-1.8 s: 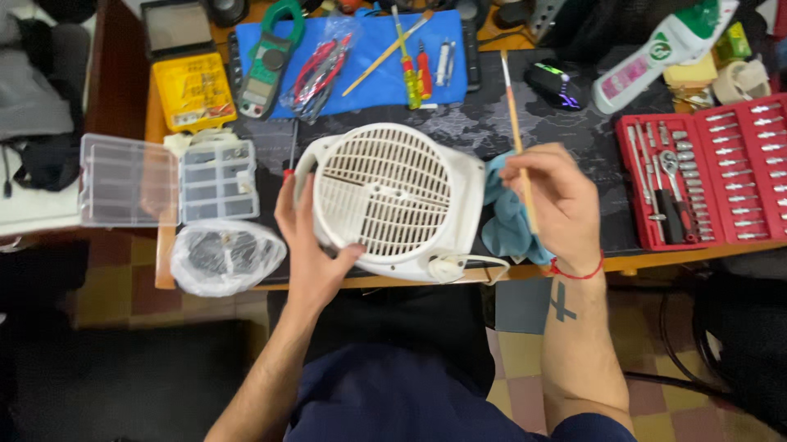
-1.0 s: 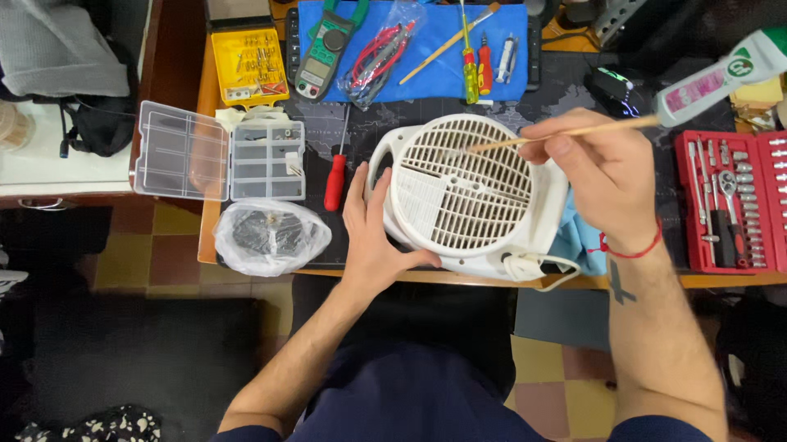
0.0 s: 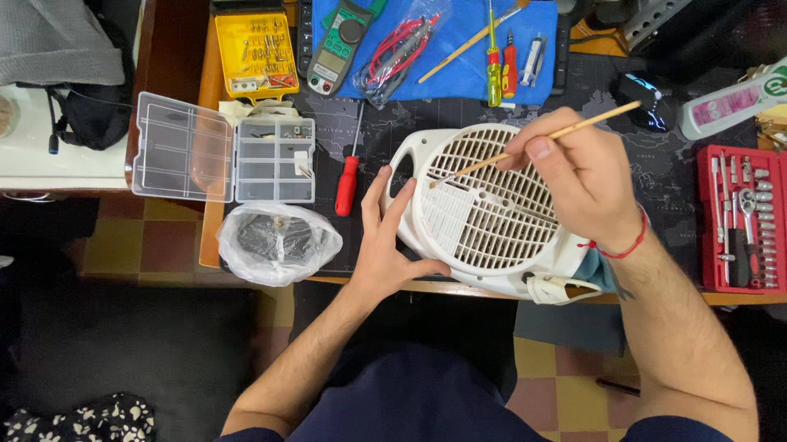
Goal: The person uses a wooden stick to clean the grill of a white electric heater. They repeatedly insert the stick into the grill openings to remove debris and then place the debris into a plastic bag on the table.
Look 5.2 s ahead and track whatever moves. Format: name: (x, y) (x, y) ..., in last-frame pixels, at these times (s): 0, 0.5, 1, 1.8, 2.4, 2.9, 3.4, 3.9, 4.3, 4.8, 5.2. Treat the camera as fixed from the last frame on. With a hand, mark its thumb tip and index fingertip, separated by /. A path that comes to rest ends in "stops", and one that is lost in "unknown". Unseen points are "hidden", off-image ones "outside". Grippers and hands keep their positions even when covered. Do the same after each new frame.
thin wooden paintbrush: (536, 144) (541, 140) (573, 128) (530, 225) (519, 237) (553, 208) (598, 206) (632, 202) (567, 155) (552, 146) (574, 171)
left hand: (449, 274)/(411, 184) (448, 273)/(412, 183) (451, 259)/(412, 176) (400, 239)/(389, 204) (342, 234)/(340, 232) (271, 241)/(271, 244) (302, 239)/(290, 232) (456, 274)/(416, 176) (473, 279)/(416, 165) (389, 180)/(368, 139) (398, 171)/(401, 139)
right hand: (535, 137)/(509, 144) (544, 130)/(522, 141) (589, 110)/(568, 126) (539, 218)/(526, 221) (523, 232)/(512, 234) (582, 208)/(571, 205) (599, 206)/(601, 202) (648, 194)/(618, 193) (563, 151)/(537, 158) (542, 145)/(521, 161) (560, 173)/(533, 178)

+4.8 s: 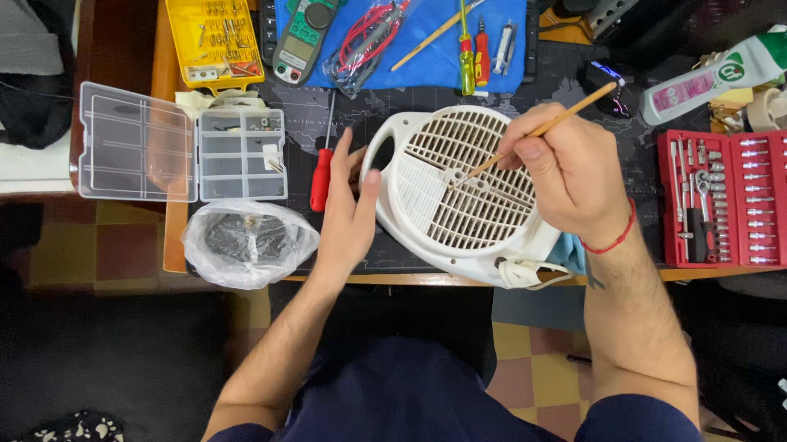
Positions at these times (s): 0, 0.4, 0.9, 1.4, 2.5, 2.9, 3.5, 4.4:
thin wooden paintbrush: (536, 134) (558, 159) (558, 172) (553, 166) (524, 229) (539, 198) (500, 211) (530, 146)
white electric fan heater: (465, 190) (472, 193) (462, 192) (458, 192) (455, 204) (456, 205) (456, 206) (460, 200)
left hand: (371, 173)/(346, 131) (379, 164)/(380, 130) (369, 168)/(369, 134) (372, 169)/(365, 130) (363, 189)/(364, 146) (363, 193)/(363, 147) (365, 193)/(365, 148) (365, 183)/(365, 142)
right hand: (527, 134)/(504, 150) (545, 161)/(517, 167) (544, 174)/(517, 177) (543, 167)/(514, 174) (507, 230)/(491, 226) (521, 204)/(495, 207) (483, 215)/(472, 219) (540, 126)/(520, 148)

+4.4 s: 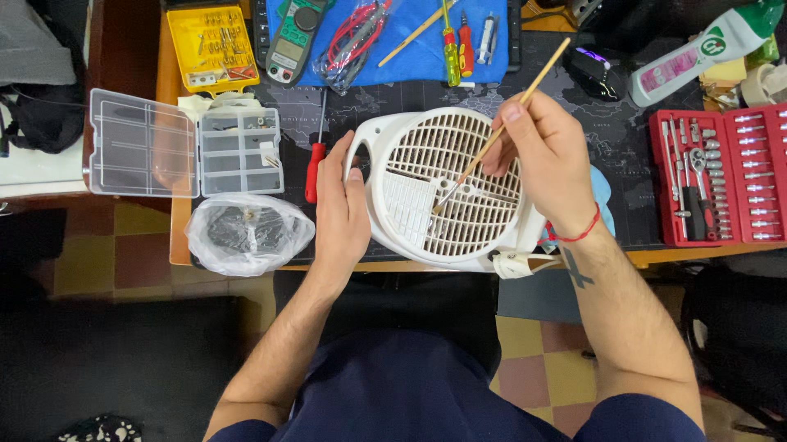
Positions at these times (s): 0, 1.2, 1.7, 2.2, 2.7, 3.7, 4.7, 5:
thin wooden paintbrush: (503, 125) (542, 148) (525, 184) (467, 224) (488, 227) (563, 150) (457, 150) (462, 121)
white electric fan heater: (448, 188) (450, 169) stops
left hand: (349, 170)/(349, 133) (413, 199)/(408, 168) (392, 209)/(391, 210) (249, 230)/(246, 240) (228, 228)/(242, 226) (453, 238)/(396, 132) (456, 242)/(402, 139) (454, 242)/(402, 140)
right hand: (510, 105)/(495, 129) (564, 130)/(545, 145) (543, 168)/(534, 180) (466, 215)/(465, 216) (494, 224)/(496, 215) (559, 146)/(532, 149) (442, 155)/(442, 165) (452, 125)/(450, 139)

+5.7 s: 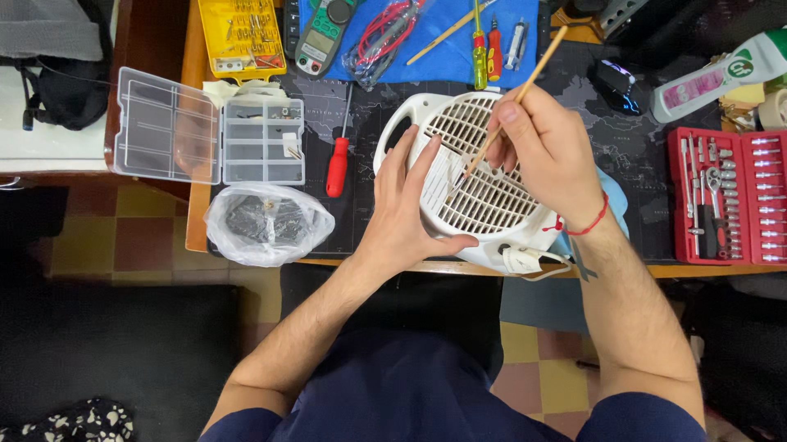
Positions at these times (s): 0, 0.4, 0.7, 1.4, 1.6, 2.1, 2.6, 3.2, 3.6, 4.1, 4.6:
thin wooden paintbrush: (507, 117) (523, 113) (543, 109) (575, 144) (575, 150) (562, 221) (535, 222) (521, 209) (552, 193) (604, 165) (557, 134)
left hand: (477, 246)/(433, 141) (478, 244)/(434, 139) (474, 241)/(432, 137) (467, 215)/(471, 185) (469, 211)/(470, 194) (419, 215)/(417, 210) (265, 218)/(267, 216) (249, 221)/(254, 219) (282, 214)/(287, 203) (448, 229)/(411, 138) (472, 239)/(424, 136)
right hand: (503, 104)/(492, 130) (525, 97)/(508, 121) (548, 92)/(529, 115) (601, 123)/(568, 139) (596, 134)/(565, 149) (568, 210)/(555, 212) (535, 211)/(529, 215) (542, 198)/(538, 200) (574, 190)/(569, 191) (615, 156)/(580, 157) (545, 129)/(517, 145)

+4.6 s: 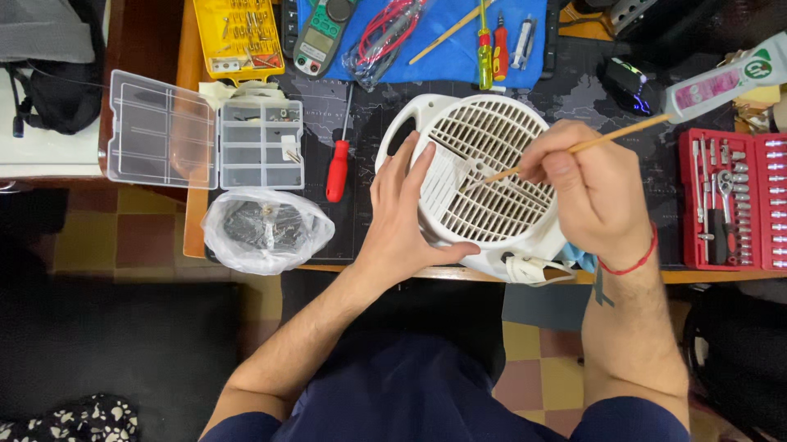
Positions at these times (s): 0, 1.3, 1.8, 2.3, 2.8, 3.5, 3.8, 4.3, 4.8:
thin wooden paintbrush: (568, 151) (552, 162) (558, 172) (492, 204) (499, 162) (524, 134) (519, 157) (488, 205) (506, 145)
right hand: (556, 147)/(526, 161) (539, 161)/(514, 177) (548, 168)/(520, 181) (477, 209)/(467, 214) (481, 172)/(475, 188) (520, 124)/(503, 147) (508, 156)/(490, 177) (466, 206)/(467, 211) (491, 155)/(477, 175)

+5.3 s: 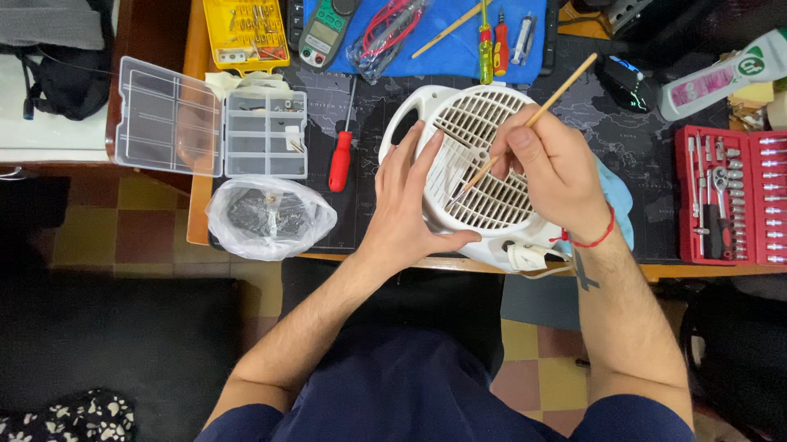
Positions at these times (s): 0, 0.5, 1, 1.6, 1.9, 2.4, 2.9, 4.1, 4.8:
thin wooden paintbrush: (523, 128) (535, 119) (560, 128) (582, 144) (598, 164) (590, 206) (519, 224) (605, 180) (558, 212)
left hand: (479, 240)/(437, 136) (478, 240)/(436, 135) (438, 199)/(418, 126) (469, 209)/(467, 177) (474, 209)/(471, 193) (370, 192)/(374, 188) (267, 211)/(275, 210) (475, 236)/(426, 121) (487, 240)/(442, 130)
right hand: (514, 124)/(498, 147) (539, 104)/(519, 129) (573, 111)/(547, 129) (605, 131)/(566, 144) (618, 154)/(577, 164) (597, 196)/(570, 201) (506, 219)/(496, 210) (615, 180)/(592, 175) (540, 210)/(522, 205)

